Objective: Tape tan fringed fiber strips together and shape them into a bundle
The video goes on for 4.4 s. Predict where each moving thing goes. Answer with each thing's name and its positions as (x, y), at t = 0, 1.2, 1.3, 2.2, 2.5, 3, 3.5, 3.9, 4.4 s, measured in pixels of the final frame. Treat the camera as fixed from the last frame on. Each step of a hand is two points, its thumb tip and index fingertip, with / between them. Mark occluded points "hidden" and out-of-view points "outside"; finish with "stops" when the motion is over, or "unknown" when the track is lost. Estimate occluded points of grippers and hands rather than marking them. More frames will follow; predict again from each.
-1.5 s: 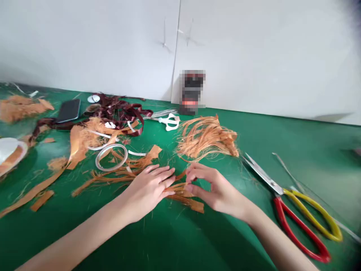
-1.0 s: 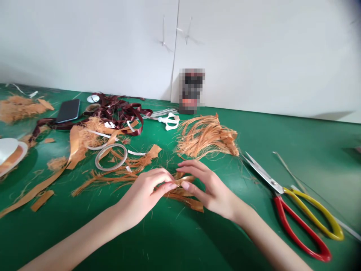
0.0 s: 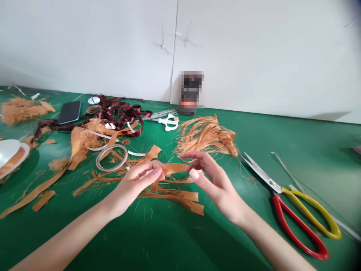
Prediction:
tan fringed fiber strip: (169, 169) (170, 184) (175, 193) (181, 199) (178, 202) (178, 202) (181, 206) (180, 204) (177, 199)
tan fringed fiber strip: (153, 154) (152, 151) (147, 146) (157, 153) (158, 150) (158, 150) (158, 153) stops
left hand: (159, 169)/(162, 179) (156, 175)/(158, 161) (154, 170)/(155, 156) (155, 172)/(158, 163) (168, 174)/(168, 155) (166, 164)/(163, 178) (165, 160)/(156, 163) (172, 182)/(178, 165) (167, 169)/(168, 178)
right hand: (188, 170)/(185, 158) (186, 175)/(181, 167) (185, 186)/(179, 178) (188, 185)/(179, 168) (184, 189)/(177, 171) (184, 185)/(178, 185) (184, 187)/(184, 194) (184, 183)/(184, 190) (182, 177)/(185, 184)

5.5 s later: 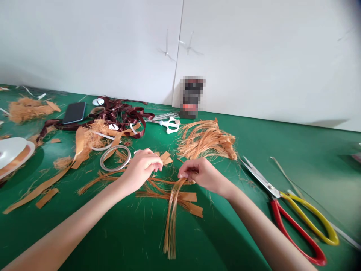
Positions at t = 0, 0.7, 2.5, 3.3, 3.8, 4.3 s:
large scissors with red and yellow handles: (278, 195) (278, 195) (248, 189) (210, 189) (226, 185) (252, 196)
tan fringed fiber strip: (164, 158) (163, 159) (163, 158) (162, 159) (161, 158) (152, 150)
left hand: (160, 164)/(160, 173) (155, 161)/(157, 164) (154, 163)/(156, 166) (155, 173)/(156, 179) (147, 163)/(146, 169) (138, 154)/(137, 152)
right hand: (187, 176)/(182, 179) (219, 164)/(230, 157) (245, 205)/(254, 190) (222, 196)/(227, 190) (230, 194)/(235, 189) (263, 197)/(256, 191)

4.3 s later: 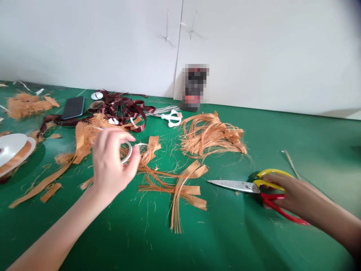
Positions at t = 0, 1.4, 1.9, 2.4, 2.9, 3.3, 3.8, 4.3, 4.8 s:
tan fringed fiber strip: (180, 181) (177, 169) (179, 165) (161, 147) (175, 175) (176, 173) (174, 165) stops
tan fringed fiber strip: (197, 172) (197, 172) (197, 172) (197, 172) (197, 172) (194, 182) (184, 179) (194, 190) (177, 189)
tan fringed fiber strip: (190, 190) (190, 190) (190, 190) (198, 198) (191, 203) stops
left hand: (139, 148)/(137, 145) (164, 177)/(158, 172) (164, 176)/(169, 176) (191, 224)/(191, 192) (183, 199)/(176, 186) (191, 217)/(187, 200) (175, 191)/(176, 188) (151, 175)/(154, 185) (167, 197)/(168, 190)
right hand: (269, 190)/(261, 184) (187, 172)/(189, 171) (189, 168)/(192, 168) (153, 159)/(159, 144) (191, 179)/(189, 172) (194, 179)/(184, 172) (183, 178)/(180, 171) (186, 197)/(181, 168) (181, 186)/(179, 166)

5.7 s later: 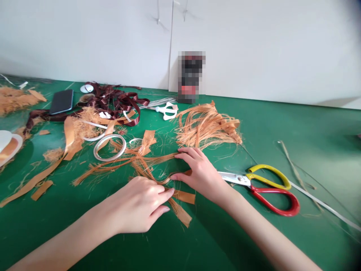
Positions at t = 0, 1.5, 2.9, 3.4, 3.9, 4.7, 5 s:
tan fringed fiber strip: (164, 158) (164, 158) (164, 158) (164, 158) (162, 164) (173, 166) (175, 167)
tan fringed fiber strip: (166, 181) (174, 169) (177, 169) (177, 169) (179, 170) (184, 172) (178, 171)
tan fringed fiber strip: (184, 196) (188, 192) (184, 188) (185, 187) (185, 187) (185, 190) (181, 185)
tan fringed fiber strip: (182, 214) (182, 214) hidden (184, 177) (185, 178) (188, 181) (186, 179)
left hand: (165, 206)/(174, 193) (135, 167)/(133, 174) (183, 226)/(189, 202) (181, 209)/(181, 183) (178, 205)/(183, 184) (175, 193)/(178, 174) (168, 184)/(169, 169)
right hand: (172, 177)/(175, 157) (184, 187)/(180, 161) (184, 174)/(181, 166) (192, 168)/(182, 160) (179, 170)/(168, 158) (181, 189)/(175, 160) (185, 186)/(177, 164)

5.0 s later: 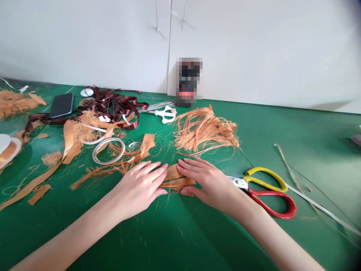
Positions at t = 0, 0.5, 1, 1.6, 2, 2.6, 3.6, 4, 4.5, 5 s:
tan fringed fiber strip: (174, 170) (176, 170) (176, 172) (171, 170) (168, 171) (168, 171) (169, 163) (176, 166) stops
tan fringed fiber strip: (184, 182) (179, 182) (182, 181) (174, 179) (182, 181) stops
left hand: (166, 188)/(168, 172) (167, 189)/(170, 175) (169, 197)/(179, 179) (164, 200)/(172, 184) (156, 168)/(156, 168) (145, 156)/(147, 158) (167, 184)/(170, 174) (170, 182)/(171, 172) (168, 181)/(177, 171) (172, 182)/(179, 172)
right hand: (183, 190)/(175, 167) (188, 182)/(183, 165) (182, 189)/(176, 168) (180, 183)/(175, 169) (185, 185)/(178, 172) (184, 147)/(180, 145) (196, 140)/(188, 137) (204, 138)/(202, 139) (191, 151)/(192, 155) (203, 143)/(199, 141)

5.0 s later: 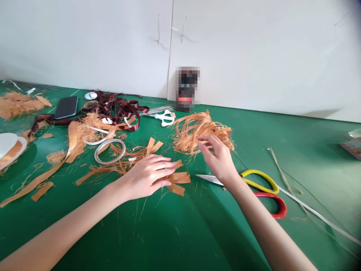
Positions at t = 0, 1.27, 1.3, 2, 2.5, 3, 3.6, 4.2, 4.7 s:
large scissors with red and yellow handles: (245, 183) (245, 183) (245, 183) (245, 183) (239, 186) (246, 182) (233, 181) (231, 178) (238, 183)
tan fringed fiber strip: (176, 166) (176, 166) (176, 166) (176, 166) (173, 167) (171, 168) (174, 172) (162, 176) (162, 176)
left hand: (170, 182)/(177, 172) (165, 185)/(168, 181) (165, 185)/(168, 181) (166, 174)/(166, 170) (178, 171)/(178, 166) (171, 164)/(171, 169) (174, 174)/(174, 175) (153, 146)/(150, 146) (159, 147)/(159, 149)
right hand: (199, 145)/(196, 144) (231, 135)/(233, 137) (230, 135)/(234, 136) (226, 165)/(225, 159) (259, 194)/(252, 186) (243, 192)/(252, 181) (239, 189)/(244, 185) (239, 181)/(246, 178) (164, 147)/(168, 126)

